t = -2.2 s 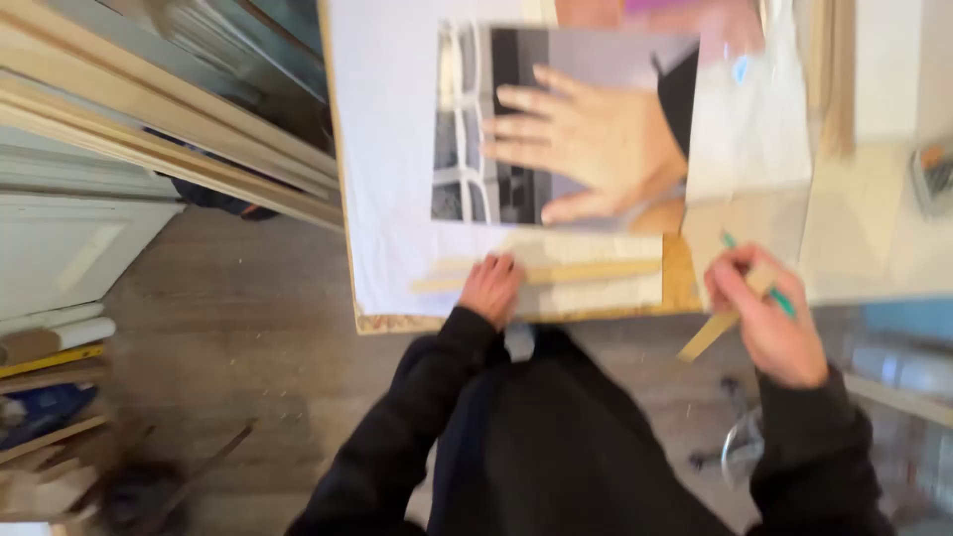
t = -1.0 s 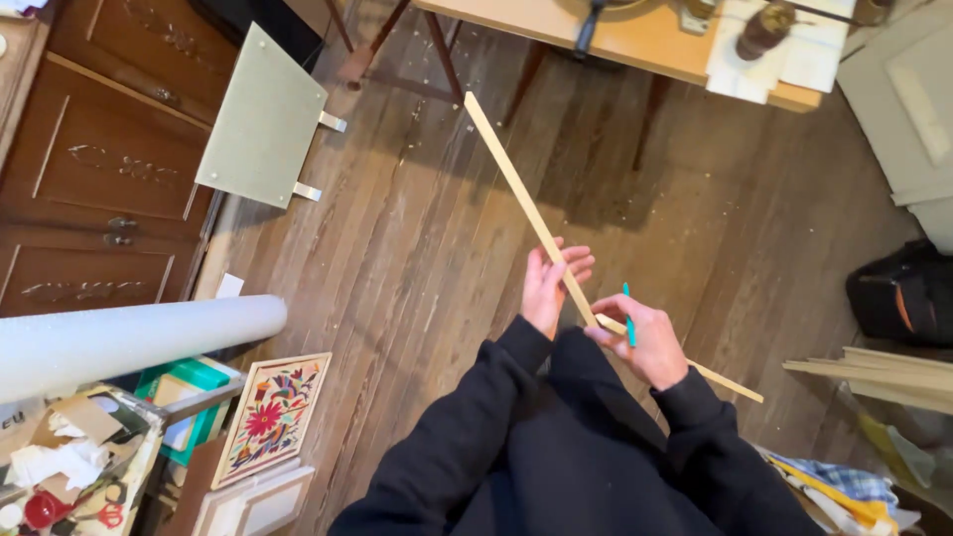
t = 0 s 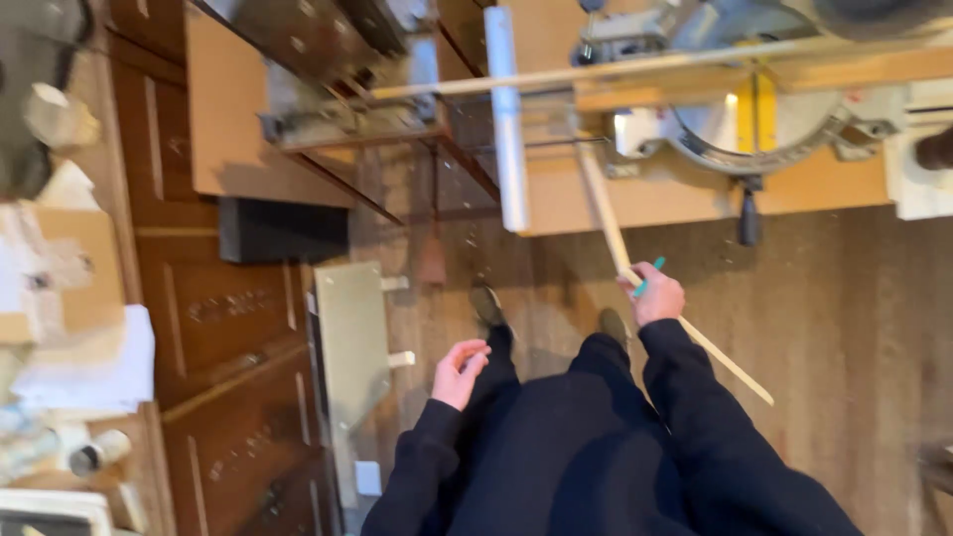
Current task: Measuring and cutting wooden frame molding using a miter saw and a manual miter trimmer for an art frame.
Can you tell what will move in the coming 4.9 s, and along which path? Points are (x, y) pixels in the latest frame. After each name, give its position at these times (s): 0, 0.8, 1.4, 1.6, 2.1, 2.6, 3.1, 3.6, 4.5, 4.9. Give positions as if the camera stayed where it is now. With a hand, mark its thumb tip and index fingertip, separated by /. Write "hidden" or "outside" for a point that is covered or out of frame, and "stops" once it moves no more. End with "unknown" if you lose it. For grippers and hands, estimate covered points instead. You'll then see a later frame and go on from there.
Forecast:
teal pencil: (649, 277) (706, 253) (786, 206) (794, 209) (830, 309) (748, 458) (589, 390) (552, 387) (598, 365) (615, 378)
short wooden molding strip: (603, 208) (594, 166) stops
short mitered wooden molding strip: (700, 339) (730, 306) (807, 273) (819, 277) (860, 380) outside (665, 465) (613, 443) (544, 395) (526, 209)
long wooden molding strip: (700, 60) (700, 60) (769, 64) (785, 68) (785, 202) (486, 438) (491, 375) (416, 430) outside (300, 486)
left hand: (478, 356)/(480, 344) (562, 154)/(568, 135) (570, 139)/(564, 130) (570, 159)/(558, 153) (542, 227)/(538, 214) (432, 302)/(434, 303) (527, 415)/(526, 402) (324, 328)/(334, 295) (351, 327)/(371, 312) (309, 304)/(328, 278)
right hand: (619, 279)/(631, 272) (673, 229)/(685, 229) (745, 193)/(765, 184) (752, 195)/(777, 183) (771, 274)/(808, 268) (676, 417)/(710, 406) (573, 403)/(572, 381) (523, 387)/(523, 371) (529, 356)/(533, 363) (719, 359)/(709, 337)

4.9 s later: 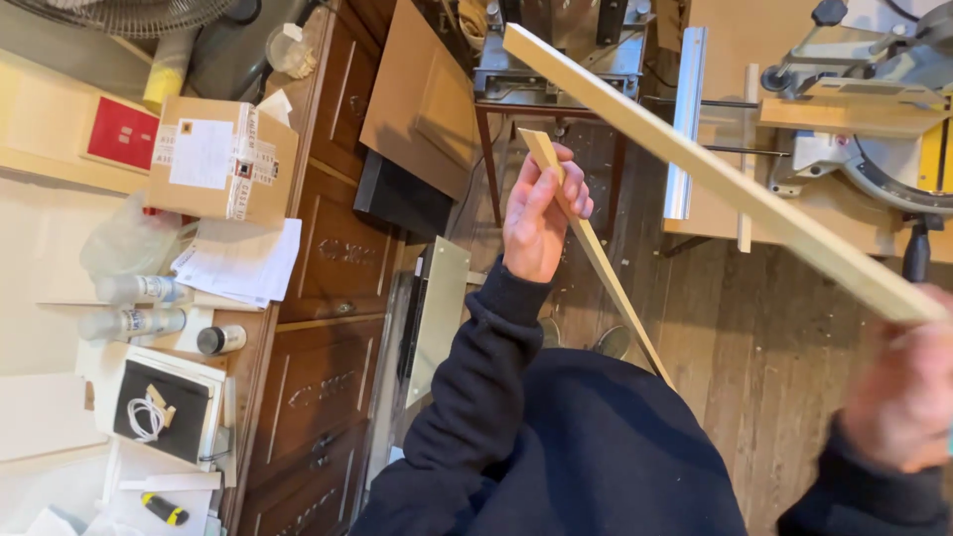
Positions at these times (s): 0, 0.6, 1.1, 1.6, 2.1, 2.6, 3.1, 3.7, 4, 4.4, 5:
teal pencil: (842, 312) (762, 375) (696, 346) (688, 338) (690, 336) (688, 333) (687, 333) (685, 333) (679, 338) (679, 352) (748, 296)
short mitered wooden molding strip: (715, 173) (629, 253) (596, 238) (595, 238) (595, 234) (594, 230) (594, 229) (594, 230) (592, 241) (583, 254) (598, 268)
long wooden molding strip: (608, 274) (629, 301) (622, 297) (624, 317) (626, 320) (623, 318) (622, 316) (623, 318) (619, 313) (619, 310) (633, 302)
left hand: (547, 175)/(566, 159) (551, 184)/(555, 163) (547, 186)/(561, 162) (541, 183)/(558, 153) (540, 187)/(557, 154) (540, 183)/(557, 155) (540, 184)/(557, 158) (542, 183)/(559, 156) (570, 187)/(556, 163) (570, 203)/(565, 174) (577, 289)/(602, 256)
right hand: (911, 349)/(903, 325) (716, 367)/(731, 347) (650, 341)/(656, 322) (648, 342)/(648, 319) (648, 339)/(647, 319) (646, 337)/(644, 315) (646, 336)/(644, 313) (643, 335)/(645, 314) (637, 336)/(640, 318) (634, 347)/(640, 328) (632, 321)/(661, 250)

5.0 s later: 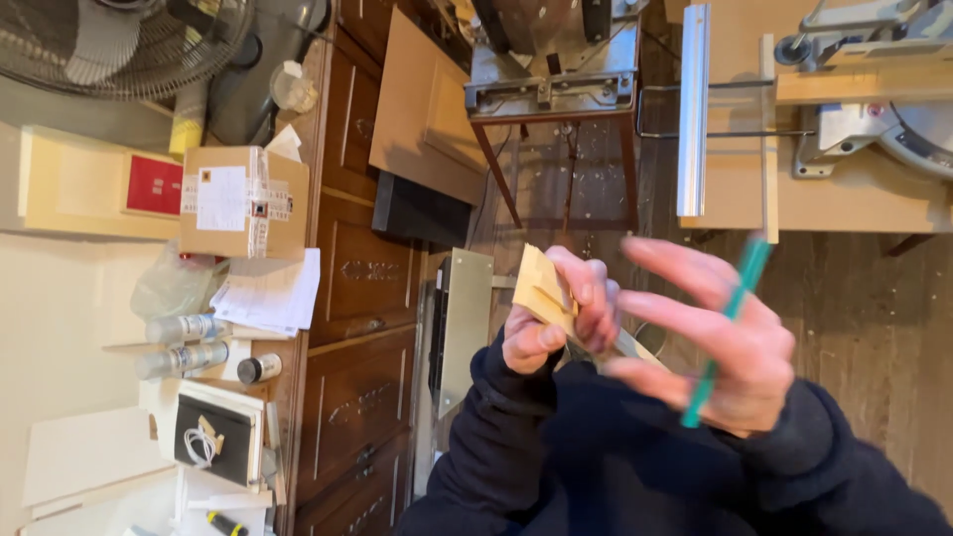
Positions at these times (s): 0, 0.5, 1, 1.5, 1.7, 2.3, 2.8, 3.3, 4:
teal pencil: (725, 331) (634, 271) (655, 286) (715, 360) (691, 352) (717, 369) (717, 347) (778, 405) (743, 400)
short mitered wooden molding strip: (573, 310) (553, 272) (568, 275) (562, 280) (529, 265) (426, 240) (413, 194) (403, 154) (420, 157)
long wooden molding strip: (610, 342) (586, 331) (649, 346) (711, 361) (700, 352) (690, 346) (672, 329) (677, 302) (697, 306)
left hand: (552, 334)/(578, 295) (540, 327)/(581, 278) (579, 311)/(608, 271) (524, 236)/(543, 205) (497, 219)/(519, 193) (235, 157)/(268, 101) (639, 324)/(629, 267) (606, 265)/(593, 218) (618, 259)/(604, 213)
right hand: (614, 359)/(632, 289) (545, 307)/(543, 249) (558, 327)/(562, 263) (669, 381)/(677, 328) (644, 371)/(651, 330) (651, 377)/(662, 341) (650, 360)/(664, 318) (760, 387)/(738, 329) (694, 367)/(718, 354)

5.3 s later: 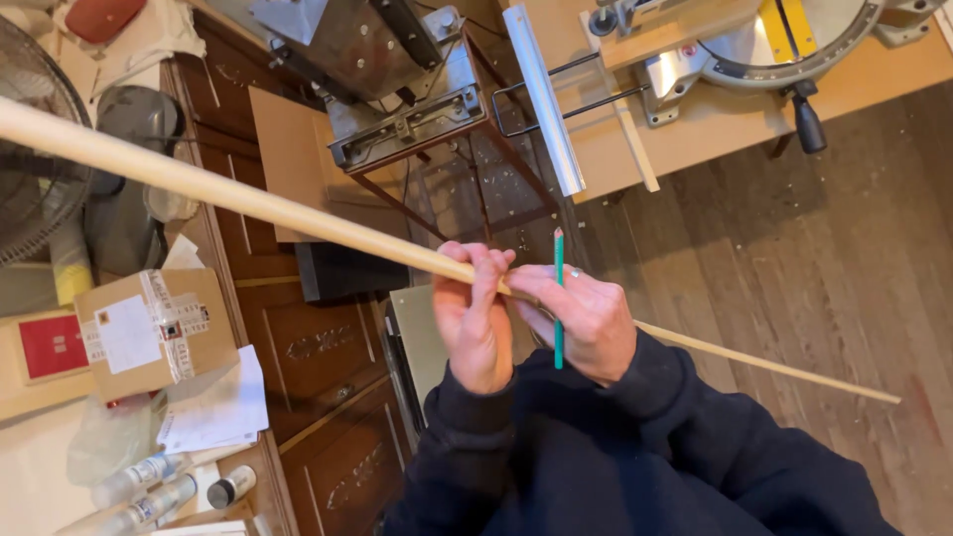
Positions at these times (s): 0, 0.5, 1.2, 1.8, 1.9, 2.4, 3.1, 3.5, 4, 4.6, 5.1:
teal pencil: (560, 298) (522, 282) (654, 169) (636, 191) (627, 193) (607, 135) (579, 227) (591, 172) (559, 126) (531, 103) (526, 119)
short mitered wooden molding strip: (246, 201) (329, 186) (587, 89) (559, 70) stops
long wooden molding strip: (536, 295) (535, 296) (423, 249) (448, 214) (443, 205) (442, 207) (433, 197) (440, 170) (465, 133) (450, 114) (486, 114)
left hand: (489, 263)/(466, 250) (430, 251)/(446, 236) (348, 228)/(363, 224) (336, 192)/(351, 188) (337, 185)/(351, 182) (342, 174)/(355, 170) (335, 175)/(349, 170) (332, 173)/(348, 162) (331, 174)/(335, 148) (338, 165)/(336, 152) (339, 169)/(343, 154)
right hand: (512, 305)/(511, 277) (490, 281)/(495, 268) (630, 163)/(637, 159) (602, 187)/(615, 181) (596, 194)/(609, 187) (572, 148)/(582, 128) (558, 234)/(549, 216) (573, 179)/(558, 162) (543, 132)/(534, 119) (519, 114)/(516, 105) (518, 128)/(513, 120)

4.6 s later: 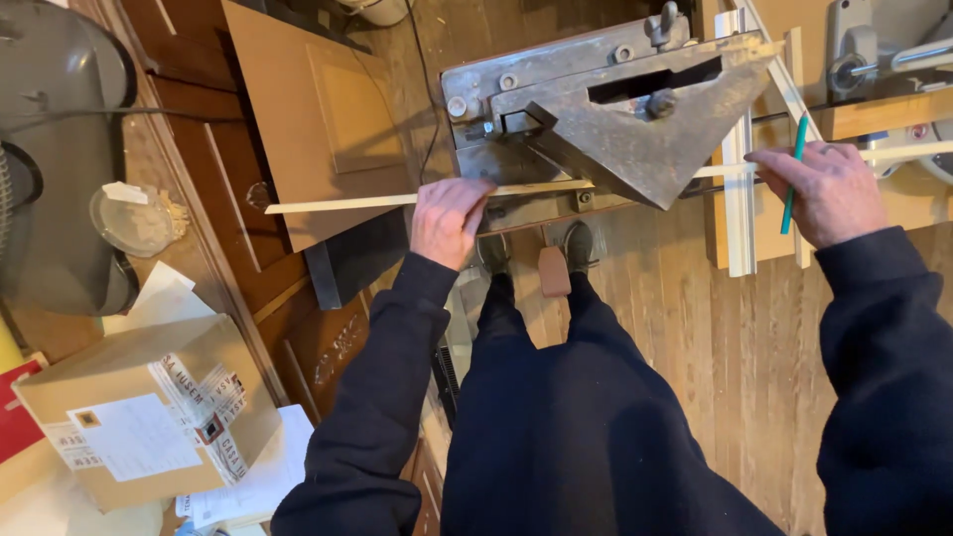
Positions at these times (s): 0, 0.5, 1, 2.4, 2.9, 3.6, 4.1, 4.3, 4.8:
teal pencil: (794, 174) (774, 190) (779, 160) (733, 162) (719, 160) hidden hidden hidden hidden
long wooden molding strip: (692, 173) (744, 185) (732, 160) (733, 156) (734, 153) (717, 175) (711, 161) (704, 169) (703, 165)
left hand: (484, 201)/(490, 186) (470, 196)/(487, 178) (477, 203)/(493, 186) (502, 218)/(505, 199) (505, 212)/(508, 193) (516, 225)/(518, 203) (512, 215)/(512, 196) (515, 221)/(512, 201) (524, 220)/(513, 205)
right hand: (763, 179)/(760, 162) (757, 198)/(747, 181) (751, 167)/(745, 154) (697, 162)/(707, 155) (684, 163)/(697, 161) (668, 176)/(676, 165) (685, 186)/(691, 179) (684, 179)/(687, 172) (710, 154)/(706, 155)

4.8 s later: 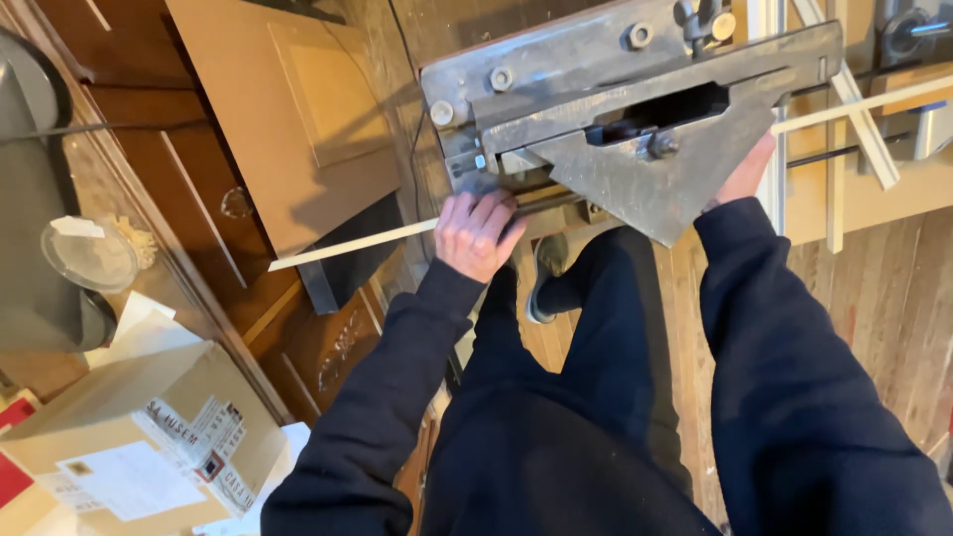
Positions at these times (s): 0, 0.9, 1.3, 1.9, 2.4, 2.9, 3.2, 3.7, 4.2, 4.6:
teal pencil: hidden hidden (718, 144) (715, 144) (714, 145) (712, 145) (712, 146) (703, 177) (693, 176) (697, 167)
long wooden molding strip: (730, 141) (740, 142) (739, 138) (738, 136) (742, 138) (752, 142) (762, 130) (759, 154) (753, 141) (795, 135)
left hand: (526, 223)/(512, 207) (527, 219)/(512, 206) (527, 217)/(512, 205) (521, 219)/(506, 206) (521, 221)/(506, 209) (522, 222)/(507, 211) (519, 220)/(505, 209) (513, 222)/(496, 216) (511, 228)/(495, 220) (521, 219)/(501, 207)
right hand: (731, 123)/(726, 123) (710, 124)/(715, 122) (690, 136)/(699, 129) (694, 137)/(698, 130) (676, 147)/(689, 138) (711, 133)/(707, 125) (679, 136)/(696, 132) (679, 149)/(694, 137) (681, 160)/(686, 155) (690, 109)/(691, 120)

